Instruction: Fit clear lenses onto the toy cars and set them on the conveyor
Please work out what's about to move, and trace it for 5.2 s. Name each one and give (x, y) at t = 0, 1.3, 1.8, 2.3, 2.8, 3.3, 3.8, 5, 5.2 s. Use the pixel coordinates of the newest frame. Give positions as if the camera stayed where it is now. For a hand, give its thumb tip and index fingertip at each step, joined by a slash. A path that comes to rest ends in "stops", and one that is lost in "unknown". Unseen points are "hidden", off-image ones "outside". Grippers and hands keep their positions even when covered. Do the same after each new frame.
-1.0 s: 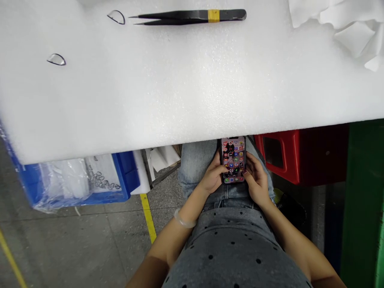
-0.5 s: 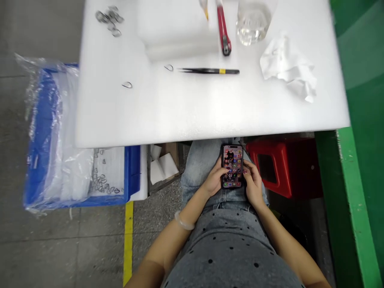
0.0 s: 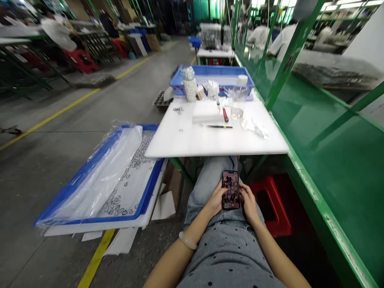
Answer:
black smartphone: (230, 190) (235, 185) (236, 185) (235, 182) stops
left hand: (229, 188)/(229, 178) (227, 183)/(235, 183) (229, 179)/(237, 182) (229, 177)/(237, 181) (228, 179)/(236, 181) (229, 177)/(237, 181) (231, 183)/(234, 179) (228, 177)/(235, 178) (228, 177)/(234, 178)
right hand: (241, 189)/(239, 184) (234, 189)/(242, 176) (239, 187)/(242, 180) (241, 186)/(237, 192) (242, 186)/(238, 180) (240, 195)/(243, 174) (240, 192)/(243, 174) (231, 196)/(241, 172) (231, 196)/(242, 172)

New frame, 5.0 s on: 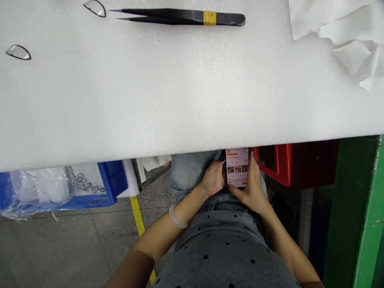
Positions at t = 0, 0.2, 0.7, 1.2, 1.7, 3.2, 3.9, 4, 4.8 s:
left hand: (227, 160)/(238, 156) (227, 160)/(237, 156) (228, 159)/(238, 156) (229, 159)/(237, 155) (235, 162)/(238, 154) (238, 177)/(238, 156) (230, 178)/(239, 155) (229, 177)/(238, 155) (233, 162)/(239, 158)
right hand: (230, 183)/(252, 152) (230, 183)/(252, 152) (229, 183)/(251, 151) (229, 183)/(251, 151) (245, 168)/(247, 146) (246, 166)/(251, 144) (249, 166)/(253, 144) stops

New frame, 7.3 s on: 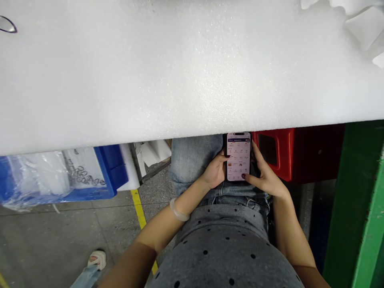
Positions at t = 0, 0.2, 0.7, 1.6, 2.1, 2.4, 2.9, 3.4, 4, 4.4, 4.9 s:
left hand: (231, 157)/(237, 148) (232, 156)/(239, 145) (232, 154)/(239, 143) (233, 157)/(236, 146) (233, 154)/(237, 146) (232, 155)/(237, 142) (231, 159)/(234, 147) (231, 166)/(235, 144) (233, 156)/(236, 146) (233, 159)/(235, 146) (233, 168)/(235, 146)
right hand: (243, 175)/(252, 139) (242, 168)/(250, 138) (233, 171)/(250, 137) (241, 164)/(248, 139) (241, 164)/(247, 139) (241, 162)/(246, 141) (241, 161)/(245, 142) (245, 158)/(245, 142) stops

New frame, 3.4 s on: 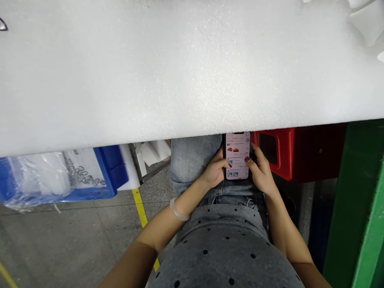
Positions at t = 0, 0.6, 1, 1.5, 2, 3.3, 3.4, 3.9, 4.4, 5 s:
left hand: (231, 166)/(235, 144) (233, 155)/(236, 145) (232, 158)/(234, 146) (233, 168)/(234, 145) (230, 156)/(235, 147) (233, 148)/(237, 143) stops
right hand: (245, 157)/(245, 142) (245, 157)/(245, 142) (245, 157)/(245, 142) (246, 156)/(244, 142) (246, 156)/(244, 143) (252, 162)/(251, 148) (252, 162)/(249, 149) (255, 161)/(251, 148) (256, 160)/(253, 145) (247, 180)/(255, 144)

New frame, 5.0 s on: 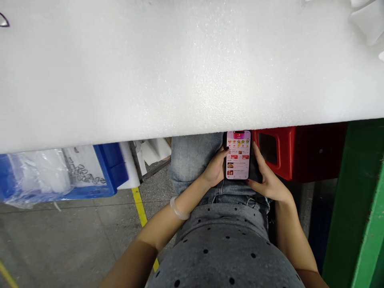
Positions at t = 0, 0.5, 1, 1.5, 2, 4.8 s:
right hand: (247, 180)/(255, 143) (246, 179)/(253, 142) (249, 161)/(256, 140) (252, 157)/(253, 145) (255, 156)/(256, 145) unknown

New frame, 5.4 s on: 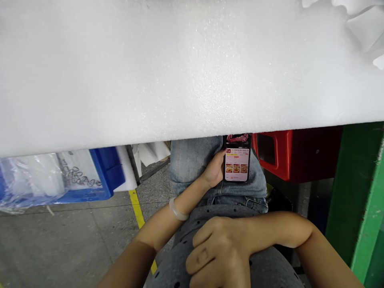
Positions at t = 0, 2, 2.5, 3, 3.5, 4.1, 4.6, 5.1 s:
left hand: (229, 146)/(241, 149) (234, 161)/(239, 151) (232, 155)/(238, 150) (233, 155)/(239, 151) (234, 152)/(240, 151) (235, 151)/(242, 151) (234, 153)/(240, 154) (233, 155)/(238, 152)

